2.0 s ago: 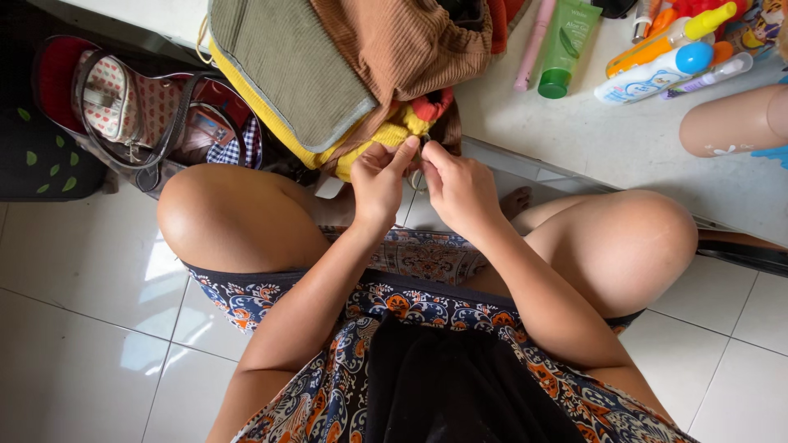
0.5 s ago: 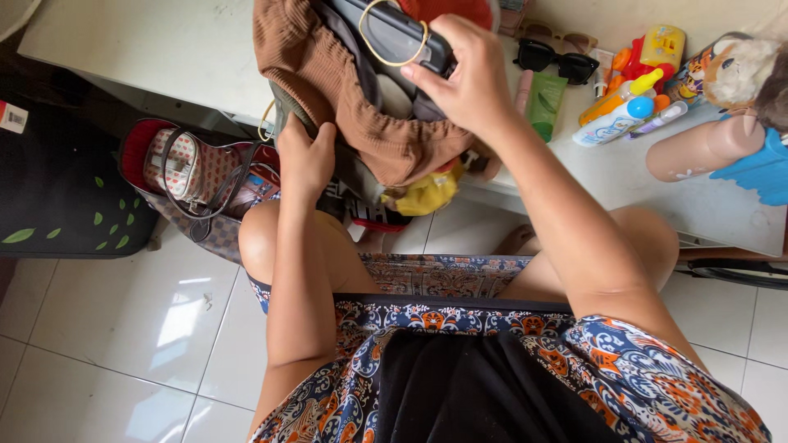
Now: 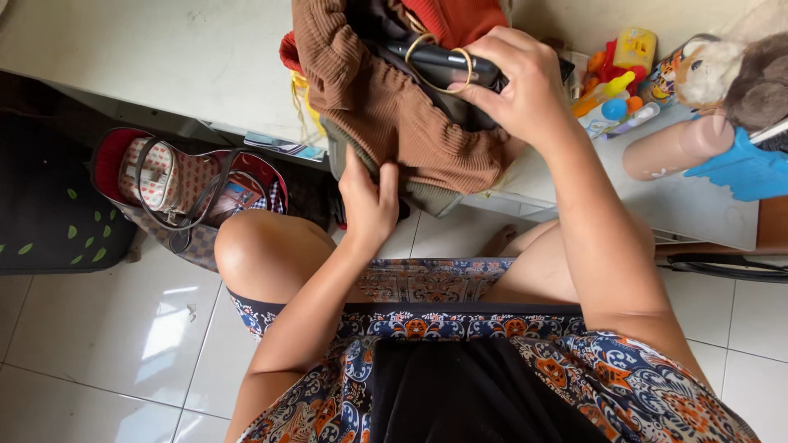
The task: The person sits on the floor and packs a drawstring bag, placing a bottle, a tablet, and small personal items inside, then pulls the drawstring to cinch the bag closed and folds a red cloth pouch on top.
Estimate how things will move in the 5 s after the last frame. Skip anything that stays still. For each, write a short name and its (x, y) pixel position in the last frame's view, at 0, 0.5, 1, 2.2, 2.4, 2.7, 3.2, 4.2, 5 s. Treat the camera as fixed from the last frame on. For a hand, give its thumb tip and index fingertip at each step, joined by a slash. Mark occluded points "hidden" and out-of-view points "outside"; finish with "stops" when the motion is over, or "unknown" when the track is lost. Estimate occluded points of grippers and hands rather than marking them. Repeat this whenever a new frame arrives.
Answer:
corduroy drawstring backpack: (400, 105) (385, 110) (391, 128) (379, 129) (377, 133) (379, 133) (374, 132) (378, 136) (358, 165)
white clog shoe: hidden hidden (416, 126) (402, 107) (402, 107) (403, 97) (398, 87) (436, 97) (483, 224)
tablet in black case: (443, 62) (403, 62) (401, 71) (404, 64) stops
left hand: (386, 162)/(366, 127) (312, 113)/(276, 134) (347, 132)/(343, 78) (371, 139)/(348, 117) (377, 145)/(356, 120) (377, 147)/(361, 117) (388, 139)/(363, 151) (393, 116)/(359, 102) (478, 248)/(464, 250)
right hand: (453, 88)/(468, 59) (436, 100)/(453, 66) (436, 95)/(471, 53) (398, 132)/(408, 86) (396, 118)/(408, 81) (392, 98)/(406, 56) (387, 81)/(410, 40) (456, 89)/(547, 41) (484, 244)/(506, 206)

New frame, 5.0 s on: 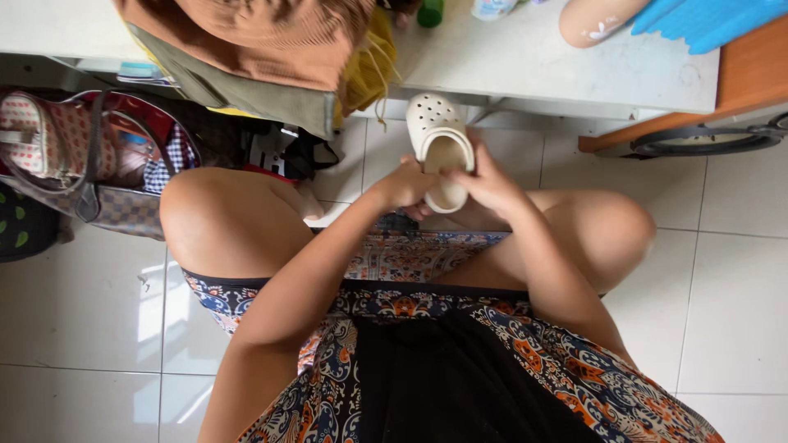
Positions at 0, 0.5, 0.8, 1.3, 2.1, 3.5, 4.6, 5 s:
corduroy drawstring backpack: (265, 49) (265, 49) (265, 49) (265, 49) (286, 4) (243, 13) outside (272, 38)
white clog shoe: (440, 148) (436, 132) (446, 134) (449, 134) hidden (467, 123) stops
white clog shoe: hidden hidden hidden hidden hidden (226, 15) (374, 30) (440, 104)
left hand: (438, 176)/(425, 182) (434, 155)/(417, 135) (435, 143)/(418, 126) (435, 133)/(425, 123) (259, 12)/(254, 7) (271, 93)/(246, 90) (285, 12)/outside (383, 159)/(370, 73)
right hand: (443, 171)/(464, 128) (446, 155)/(462, 137) (451, 147)/(463, 140) (456, 145)/(465, 131) outside (284, 71)/(281, 8) (458, 38)/outside (477, 80)/(487, 53)

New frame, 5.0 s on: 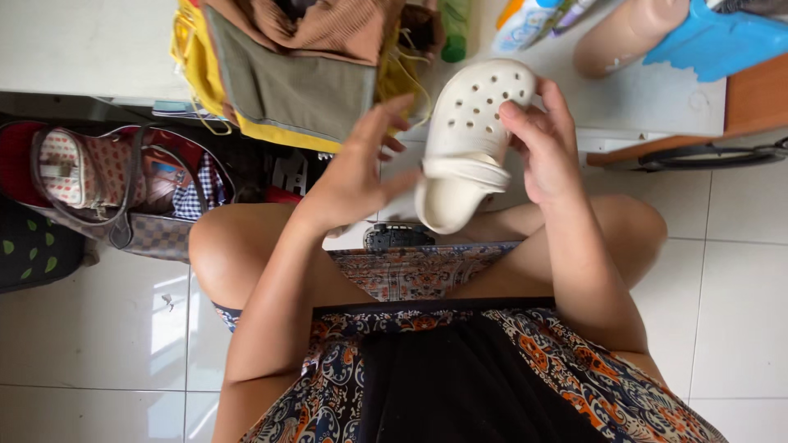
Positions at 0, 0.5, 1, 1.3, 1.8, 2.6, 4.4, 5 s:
corduroy drawstring backpack: (302, 62) (302, 62) (302, 62) (302, 62) (302, 62) (302, 62) (331, 98) (336, 103)
white clog shoe: (474, 141) (449, 187) (438, 192) (440, 175) (444, 155) hidden hidden (440, 159)
left hand: (415, 189)/(401, 109) (445, 165)/(422, 164) (447, 186)/(410, 174) (442, 164)/(398, 153) (428, 158)/(415, 150) (421, 124)/(414, 133) (298, 139)/(242, 91) (267, 98)/(214, 23)
right hand: (504, 112)/(512, 84) (469, 184)/(470, 124) (445, 213)/(467, 174) (446, 199)/(456, 181) (448, 174)/(454, 161) (431, 113)/(435, 85) unknown

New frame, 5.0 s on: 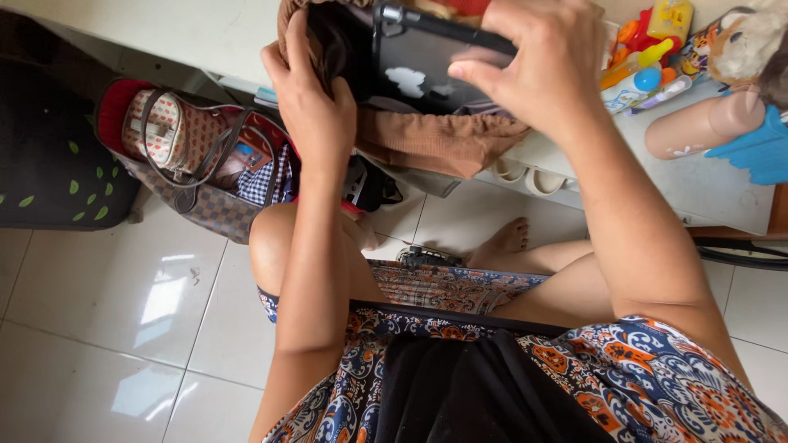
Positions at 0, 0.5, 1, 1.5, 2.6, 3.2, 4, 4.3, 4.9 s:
corduroy drawstring backpack: (406, 105) (426, 94) (463, 76) (463, 76) (463, 76) (463, 76) (406, 94) (412, 102) (412, 100)
tablet in black case: (443, 62) (511, 28) (439, 123) (247, 87) (266, 28) (257, 43) stops
left hand: (338, 88)/(312, 10) (370, 77)/(339, 49) (361, 142)/(385, 97) (131, 95)/(204, 62) (239, 72)/(237, 79) (323, 78)/(309, 99) (361, 136)/(341, 91) (357, 130)/(340, 74) (367, 135)/(347, 83)
right hand: (460, 72)/(500, 56) (543, 82)/(595, 73) (462, 244)/(483, 200) (353, 115)/(345, 67) (321, 106)/(353, 62) (379, 181)/(365, 159) (412, 164)/(406, 148) (422, 115)/(417, 111) (393, 107)/(398, 74)

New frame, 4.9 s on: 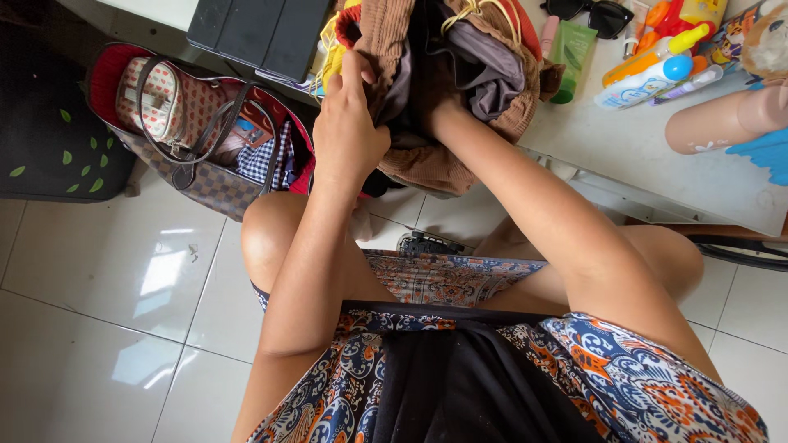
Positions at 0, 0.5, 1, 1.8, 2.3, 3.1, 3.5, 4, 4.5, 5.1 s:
corduroy drawstring backpack: (431, 86) (444, 97) (441, 94) (441, 94) (441, 94) (441, 94) (459, 85) (453, 85) (438, 86) (443, 96)
black smartphone: hidden (444, 87) (515, 65) (265, 146) (270, 22) (285, 15) stops
left hand: (379, 124)/(359, 66) (366, 111)/(348, 67) (421, 85)/(373, 52) (186, 79)/(208, 70) (267, 78)/(266, 62) (264, 35)/(209, 22) (418, 66)/(441, 37) (428, 129)/(436, 112) (423, 125)/(426, 125) (443, 105)/(439, 82)
right hand: (405, 89)/(412, 52) (461, 105)/(478, 85) (535, 83)/(556, 56) (324, 163)/(316, 152) (318, 131)/(328, 89) (326, 198)/(316, 177) (488, 144)/(478, 140) (487, 98)/(486, 67) (463, 84)/(459, 81) (476, 79)/(488, 68)

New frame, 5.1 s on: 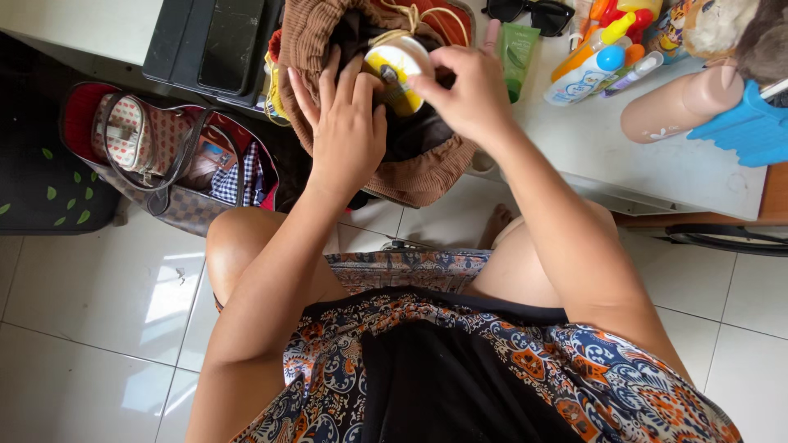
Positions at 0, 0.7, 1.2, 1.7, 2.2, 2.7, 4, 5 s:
corduroy drawstring backpack: (376, 98) (369, 73) (341, 78) (320, 80) (328, 76) (328, 76) (370, 96) (389, 106)
round yellow and white powder jar: (398, 74) outside outside (468, 13) (475, 22) (477, 23) (500, 30) (500, 30)
green tube: (516, 59) (516, 59) (516, 59) (516, 59) (509, 78) (538, 39) (539, 72) (539, 72)
slim pink tube: (491, 37) (491, 37) (491, 37) (491, 37) (491, 37) (521, 23) (519, 68) (519, 68)
left hand: (382, 107)/(373, 85) (474, 74)/(469, 43) (441, 80)/(403, 72) (409, 65)/(372, 54) (453, 39)/outside (464, 52)/(478, 6) (348, 101)/(346, 91) (363, 118)/(356, 65)
right hand: (412, 80)/(426, 70) outside outside (486, 17)/(496, 16) (498, 48)/(510, 32) (501, 71)/(516, 45) (401, 110)/(388, 91) (398, 97)/(399, 104)

